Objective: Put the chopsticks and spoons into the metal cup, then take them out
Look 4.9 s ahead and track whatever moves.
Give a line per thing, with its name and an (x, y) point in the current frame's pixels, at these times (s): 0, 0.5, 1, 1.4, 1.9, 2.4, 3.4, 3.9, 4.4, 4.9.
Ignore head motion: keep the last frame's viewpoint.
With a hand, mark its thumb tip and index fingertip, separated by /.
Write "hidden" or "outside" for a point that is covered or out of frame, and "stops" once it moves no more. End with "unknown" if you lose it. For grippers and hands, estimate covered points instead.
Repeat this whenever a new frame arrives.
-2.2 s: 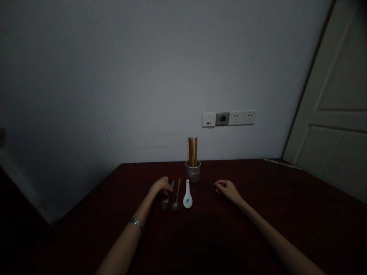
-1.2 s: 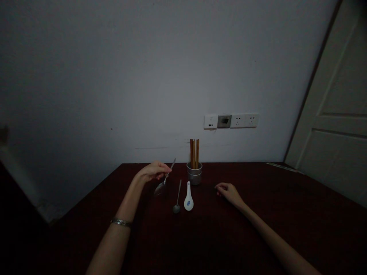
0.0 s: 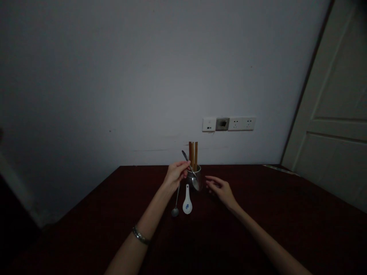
oval metal spoon: (192, 173) (197, 167) (204, 165) (207, 153) (203, 153) (197, 152) (199, 150) (199, 156) (198, 159) (198, 161)
left hand: (191, 163)/(190, 166) (189, 163)/(191, 166) (194, 167)/(196, 169) (198, 164)/(198, 168) (205, 171)/(203, 172) (198, 168)/(198, 170) (176, 180)/(173, 186) (170, 179)/(169, 184) stops
right hand: (208, 183)/(205, 178) (197, 173)/(196, 172) (201, 167)/(199, 168) (206, 154)/(204, 157) (202, 154)/(202, 157) (196, 154)/(196, 155) (200, 149)/(199, 150) (198, 158)/(199, 159) (198, 162)/(199, 164) (198, 165)/(199, 166)

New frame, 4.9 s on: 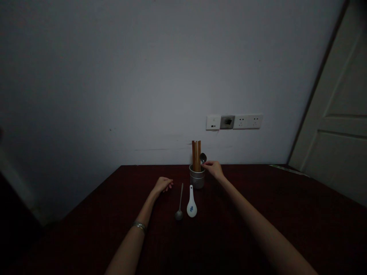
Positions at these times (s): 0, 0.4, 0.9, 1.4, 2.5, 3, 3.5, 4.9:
round long-handled metal spoon: (180, 205) (180, 205) (180, 205) (180, 205) (180, 206) (180, 206) (183, 192) (199, 158)
left hand: (173, 179)/(172, 185) (173, 180)/(173, 185) (173, 180)/(173, 185) (173, 179)/(173, 184) (177, 202)/(183, 203) (178, 203)/(178, 205) (181, 191)/(185, 190) (202, 162)/(200, 165)
right hand: (202, 165)/(203, 166) (202, 166)/(202, 166) (203, 167)/(202, 167) (203, 165)/(204, 163) (219, 204)/(217, 205) (219, 204)/(217, 205) (219, 202)/(216, 203) (200, 171)/(200, 171)

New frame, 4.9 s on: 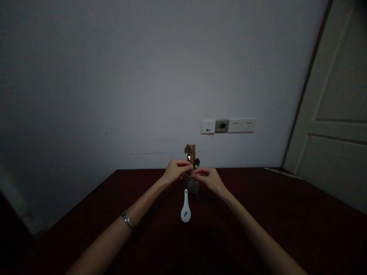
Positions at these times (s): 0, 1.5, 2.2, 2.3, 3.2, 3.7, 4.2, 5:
left hand: (194, 167)/(193, 169) (186, 160)/(185, 161) (187, 167)/(187, 167) (187, 167)/(187, 167) (188, 168)/(187, 167) (188, 168)/(186, 168) (176, 161)/(175, 164) (188, 191)/(186, 195)
right hand: (192, 175)/(193, 175) (213, 188)/(210, 190) stops

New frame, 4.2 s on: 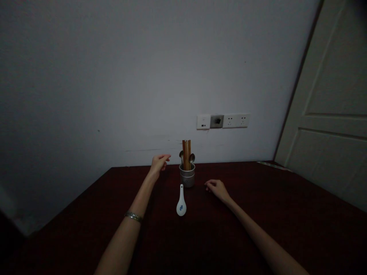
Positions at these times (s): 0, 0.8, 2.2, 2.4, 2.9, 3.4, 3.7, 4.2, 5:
white ceramic soup spoon: (181, 202) (182, 202) (189, 177) (190, 173) (197, 173) (202, 161) (197, 164) (194, 168) (193, 169)
left hand: (171, 156)/(171, 159) (184, 185)/(182, 190) (182, 163)/(181, 167) (180, 162)/(179, 165) (187, 165)/(186, 168) (192, 171)/(193, 173) (196, 179)/(196, 182) (197, 185)/(196, 186) (194, 181)/(194, 183)
right hand: (208, 183)/(205, 186) (208, 183)/(205, 186) (198, 175)/(195, 176) (187, 180)/(186, 182) (191, 175)/(191, 178) (199, 167)/(197, 170) (198, 168)/(195, 171) (196, 171)/(193, 174) (194, 173)/(191, 176)

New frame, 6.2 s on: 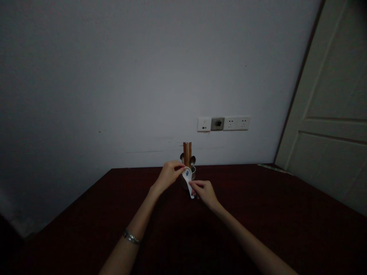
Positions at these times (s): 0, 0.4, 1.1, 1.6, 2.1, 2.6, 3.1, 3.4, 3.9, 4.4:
white ceramic soup spoon: (188, 180) (186, 177) (187, 160) (187, 167) (187, 169) (187, 170) (188, 171) stops
left hand: (186, 168)/(188, 168) (185, 164)/(186, 165) (186, 152)/(186, 152) (186, 162)/(187, 162) (187, 165)/(188, 165) (186, 166)/(187, 167) (188, 167)/(190, 166) (187, 167)/(190, 167) (187, 167)/(190, 168) (172, 168)/(176, 173)
right hand: (190, 182)/(188, 189) (193, 181)/(191, 187) (200, 183)/(197, 188) stops

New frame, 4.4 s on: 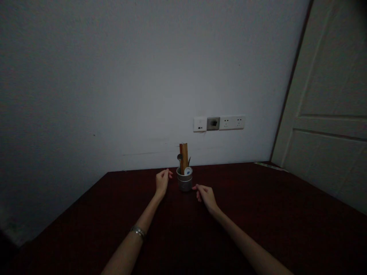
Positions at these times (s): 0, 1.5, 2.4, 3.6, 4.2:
oval metal spoon: (189, 162) (189, 162) (189, 162) (189, 162) (154, 165)
round long-handled metal spoon: (179, 161) (179, 161) (179, 161) (179, 161) (143, 164)
white ceramic soup spoon: (188, 172) (188, 172) (188, 172) (188, 172) (151, 175)
metal cup: (185, 180) (185, 180) (185, 180) (183, 180) (146, 185)
left hand: (168, 170)/(172, 175) (172, 191)/(172, 186) (172, 191)/(172, 184) (186, 180)/(182, 169) (149, 185)/(147, 174)
right hand: (197, 184)/(192, 190) (209, 194)/(209, 188) (210, 194)/(210, 182) (184, 183)/(184, 172) (146, 188)/(148, 177)

